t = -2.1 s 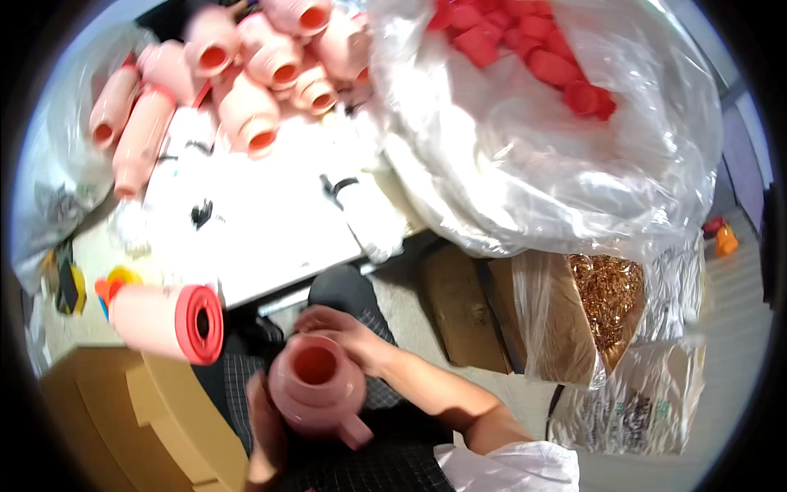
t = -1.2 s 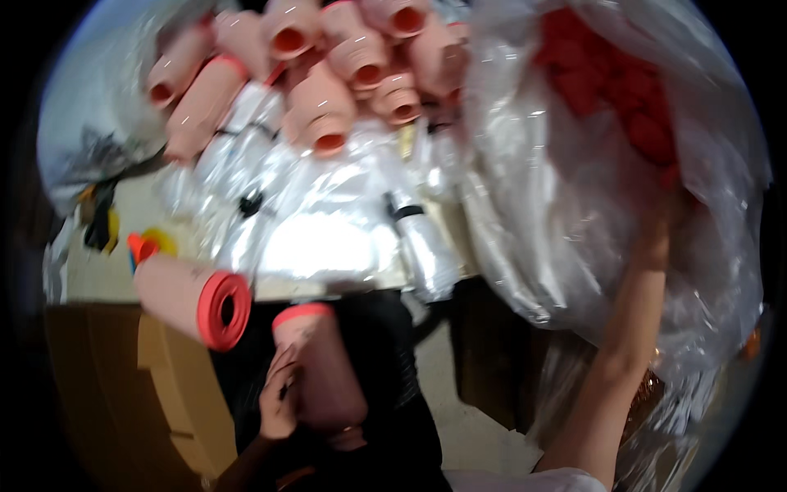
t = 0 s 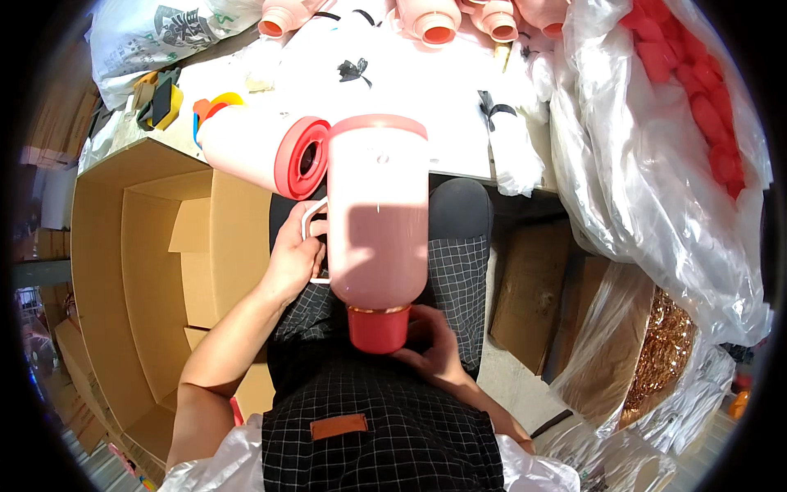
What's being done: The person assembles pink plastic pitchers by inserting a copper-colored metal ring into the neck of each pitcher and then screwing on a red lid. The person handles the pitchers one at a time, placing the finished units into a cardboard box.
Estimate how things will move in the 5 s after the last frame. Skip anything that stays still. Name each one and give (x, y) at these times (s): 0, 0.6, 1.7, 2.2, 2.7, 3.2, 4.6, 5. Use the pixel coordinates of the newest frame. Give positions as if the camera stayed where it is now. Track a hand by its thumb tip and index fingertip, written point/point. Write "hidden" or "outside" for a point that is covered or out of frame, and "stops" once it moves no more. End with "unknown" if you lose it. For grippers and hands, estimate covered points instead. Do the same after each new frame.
pink plastic pitcher: (378, 215) (415, 263) (415, 263) (257, 269) (207, 381) hidden hidden hidden
pink plastic pitcher: (261, 150) (261, 150) (261, 150) (261, 150) (257, 147) (347, 244) (352, 259) (361, 270)
red plastic lid: (379, 328) (322, 311) (322, 311) (243, 375) (209, 402) hidden hidden hidden
copper ring: hidden hidden hidden hidden hidden hidden (657, 328) (596, 266)
small clear plastic bag: hidden (423, 130) (455, 220) (308, 240) (212, 379) hidden hidden hidden
left hand: (312, 251)/(326, 212) (421, 134)/(415, 135) (401, 192)/(409, 172) (266, 319)/(239, 300) (225, 366)/(224, 358) (201, 264)/(193, 228) (354, 269)/(343, 218) (385, 255)/(370, 222)
right hand: (392, 352)/(406, 310) (442, 252)/(430, 237) (512, 243)/(504, 243) (330, 360)/(315, 311) (306, 173)/(338, 148) (440, 183)/(430, 157) (651, 323)/(653, 319) (598, 300)/(598, 298)

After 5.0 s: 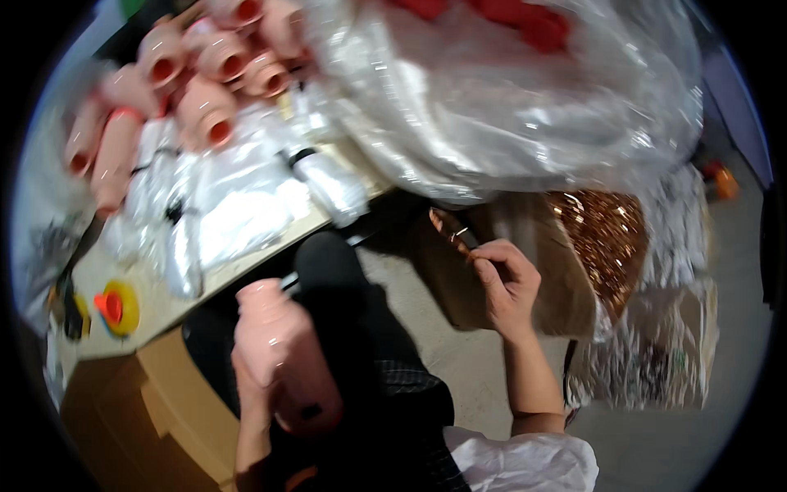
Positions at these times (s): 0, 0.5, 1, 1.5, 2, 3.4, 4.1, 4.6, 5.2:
pink plastic pitcher: (285, 359) (272, 376) (272, 380) (270, 384) (277, 386) (278, 331) (366, 149) (422, 117) (252, 255)
copper ring: (453, 232) (248, 325) (250, 356) (248, 363) (259, 369) hidden (404, 235) (465, 188) (310, 287)
large clear sack of red lids: (504, 92) (504, 92) (504, 92) (504, 92) (504, 92) (504, 92) (509, 17) (515, 26) (414, 71)
left hand: (282, 342)/(260, 321) (191, 347)/(194, 307) (222, 354)/(222, 331) (245, 373)/(220, 350) (266, 386)/(230, 348) (256, 329)/(252, 308) (320, 166)/(317, 148) (373, 144)/(374, 128) (243, 303)/(232, 278)
right hand: (477, 259)/(477, 257) (255, 311)/(253, 316) (260, 341)/(245, 320) (271, 361)/(265, 340) (285, 363)/(267, 331) (313, 411)/(289, 387) unknown

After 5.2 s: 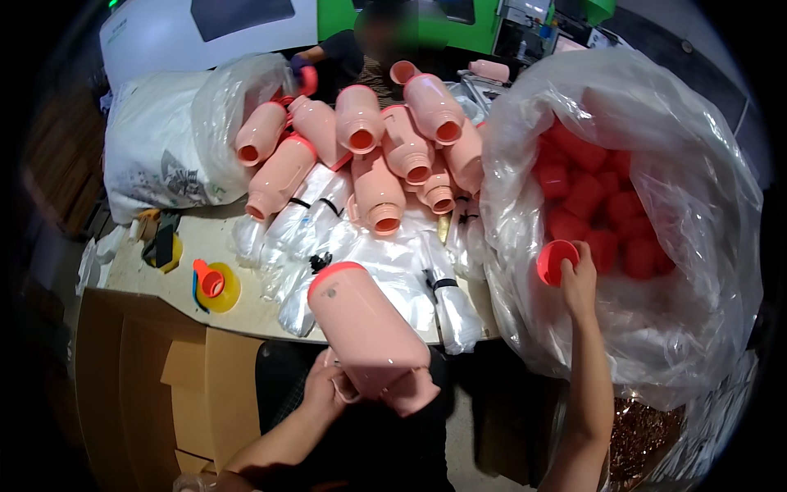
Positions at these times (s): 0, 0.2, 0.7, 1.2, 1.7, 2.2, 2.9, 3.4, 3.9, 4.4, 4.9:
pink plastic pitcher: (370, 335) (339, 315) (373, 416) (379, 416) (382, 416) (361, 408) (158, 462) hidden hidden hidden (170, 479)
pink plastic pitcher: (376, 191) (376, 191) (376, 191) (376, 191) (376, 191) (376, 191) (376, 191) (383, 191) (394, 373) (350, 416) (361, 415)
red plastic lid: (558, 263) (432, 380) hidden hidden hidden hidden (150, 487) hidden hidden hidden outside
red plastic lid: hidden hidden (554, 293) (554, 293) (554, 293) (554, 293) (554, 293) (554, 293) (554, 293) (554, 293) (513, 350)
small clear plastic bag: hidden hidden (369, 293) (388, 290) (423, 311) (374, 389) (155, 458) hidden hidden hidden (170, 475)
left hand: (345, 365)/(345, 341) (309, 355)/(303, 326) (343, 431)/(347, 410) (380, 298)/(377, 297) (389, 329)/(397, 335) (326, 416)/(321, 386) (167, 459)/(166, 450) (173, 433)/(164, 417) (370, 399)/(360, 336) (356, 411)/(362, 369) (344, 447)/(329, 416)
right hand: (563, 265)/(568, 249) (440, 363)/(441, 353) (472, 377)/(425, 365) (403, 395)/(395, 370) (413, 349)/(415, 349) (397, 431)/(402, 418) outside/(243, 473) (398, 222)/(434, 209) (407, 364)/(443, 323) (517, 374)/(529, 362) (527, 361)/(539, 333)

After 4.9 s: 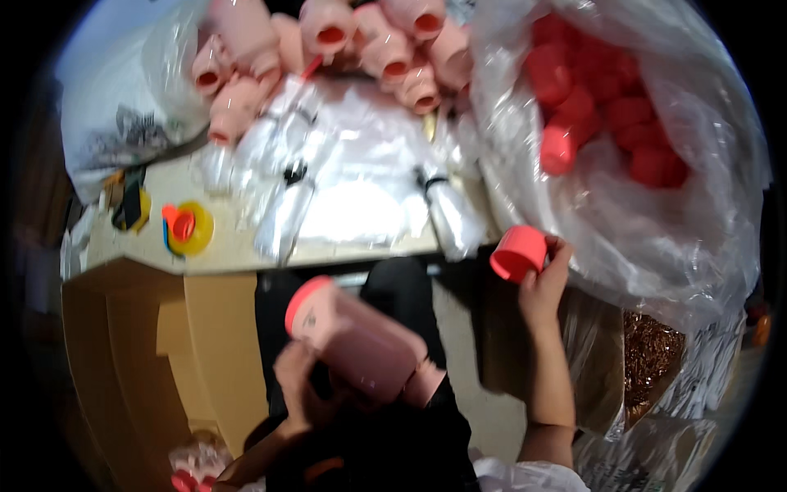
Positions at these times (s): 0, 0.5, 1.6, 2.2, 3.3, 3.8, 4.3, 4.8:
pink plastic pitcher: (359, 343) (358, 321) (389, 351) (389, 351) (220, 436) (211, 420) stops
pink plastic pitcher: (417, 86) (417, 86) (417, 86) (417, 86) (417, 86) (420, 88) (410, 123) (374, 304)
red plastic lid: (519, 253) (480, 360) hidden hidden (202, 451) (209, 431) stops
small clear plastic bag: hidden (366, 216) (378, 198) (420, 269) (213, 433) (210, 413) stops
left hand: (346, 384)/(324, 349) (358, 370)/(357, 345) (366, 193)/(368, 201) (367, 280)/(369, 271) (186, 407)/(188, 404) (192, 426)/(190, 424) (272, 281)/(281, 267) (342, 322)/(348, 311)
right hand: (536, 266)/(547, 235) (452, 382)/(506, 346) (416, 272)/(419, 268) (478, 265)/(480, 267) (320, 379)/(306, 358) (418, 113)/(450, 100) (420, 167)/(451, 154) (544, 150)/(578, 149)

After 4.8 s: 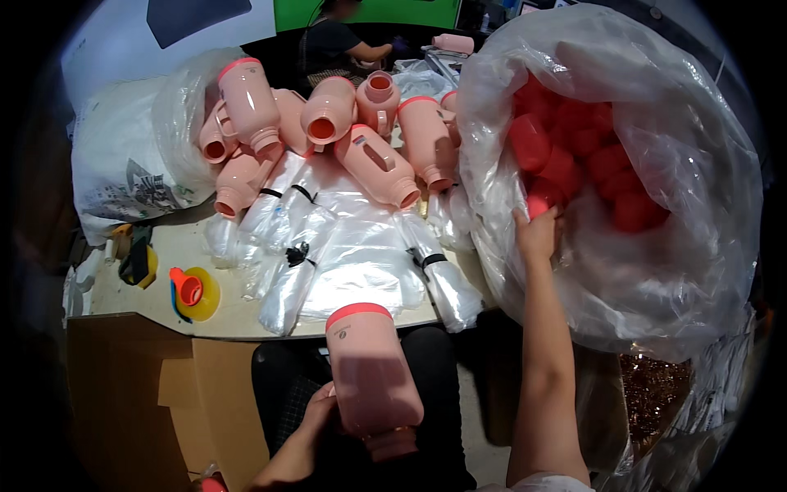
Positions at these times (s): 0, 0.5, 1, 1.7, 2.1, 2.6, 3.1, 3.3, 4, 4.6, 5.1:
pink plastic pitcher: (373, 375) (302, 334) (389, 416) (386, 410) (386, 410) (348, 392) (205, 437) (232, 460) hidden hidden hidden
pink plastic pitcher: (376, 166) (376, 166) (376, 166) (376, 166) (376, 166) (376, 166) (376, 166) (376, 166) (399, 329) (330, 417) (329, 421)
red plastic lid: (542, 202) (406, 404) (323, 450) hidden hidden hidden (191, 473) (234, 476) hidden hidden hidden
small clear plastic bag: hidden hidden (360, 277) (383, 278) (397, 331) (343, 381) (200, 438) (230, 453) hidden hidden hidden
left hand: (343, 393)/(348, 383) (281, 370)/(273, 349) (345, 379)/(347, 373) (380, 302)/(383, 311) (363, 328)/(365, 326) (322, 433)/(304, 410) (163, 455)/(160, 449) (209, 469)/(203, 466) (277, 369)/(249, 304) (330, 359)/(330, 337) (319, 368)/(319, 346)
right hand: (522, 212)/(556, 205) (421, 402)/(415, 373) (424, 376)/(412, 349) (400, 324)/(404, 326) (448, 326)/(451, 328) (378, 435)/(380, 411) (279, 476)/(247, 438) (352, 346)/(354, 317) (420, 321)/(439, 260) (624, 358)/(625, 366) (640, 379)/(633, 381)

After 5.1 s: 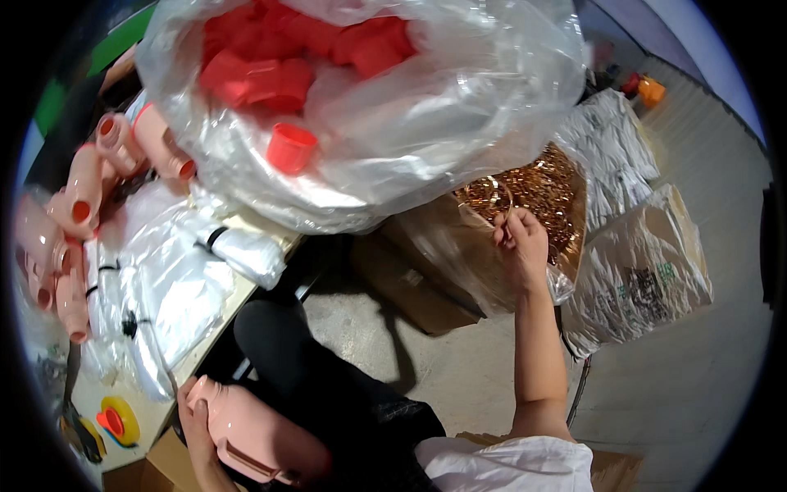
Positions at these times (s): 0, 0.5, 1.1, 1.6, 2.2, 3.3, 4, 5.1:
pink plastic pitcher: (258, 434) (244, 441) (246, 439) (257, 442) (262, 431) (257, 406) (267, 400) (213, 481)
red plastic lid: (291, 148) (291, 148) (291, 148) (291, 148) (291, 148) (294, 472) hidden outside
copper ring: (494, 203) (218, 412) (232, 417) (249, 430) (257, 424) hidden hidden hidden
small clear plastic bag: hidden hidden hidden hidden hidden (173, 320) (213, 296) (185, 476)
left hand: (202, 400)/(194, 380) (195, 419)/(182, 386) (227, 425)/(204, 400) (226, 444)/(211, 412) (238, 465)/(244, 452) (229, 441)/(221, 418) (208, 303)/(219, 309) outside
right hand: (507, 214)/(501, 220) (222, 373)/(211, 376) (243, 413)/(232, 389) (256, 402)/(242, 392) (242, 379)/(232, 388) (285, 353)/(270, 309) (222, 316)/(229, 310) outside/(262, 478)

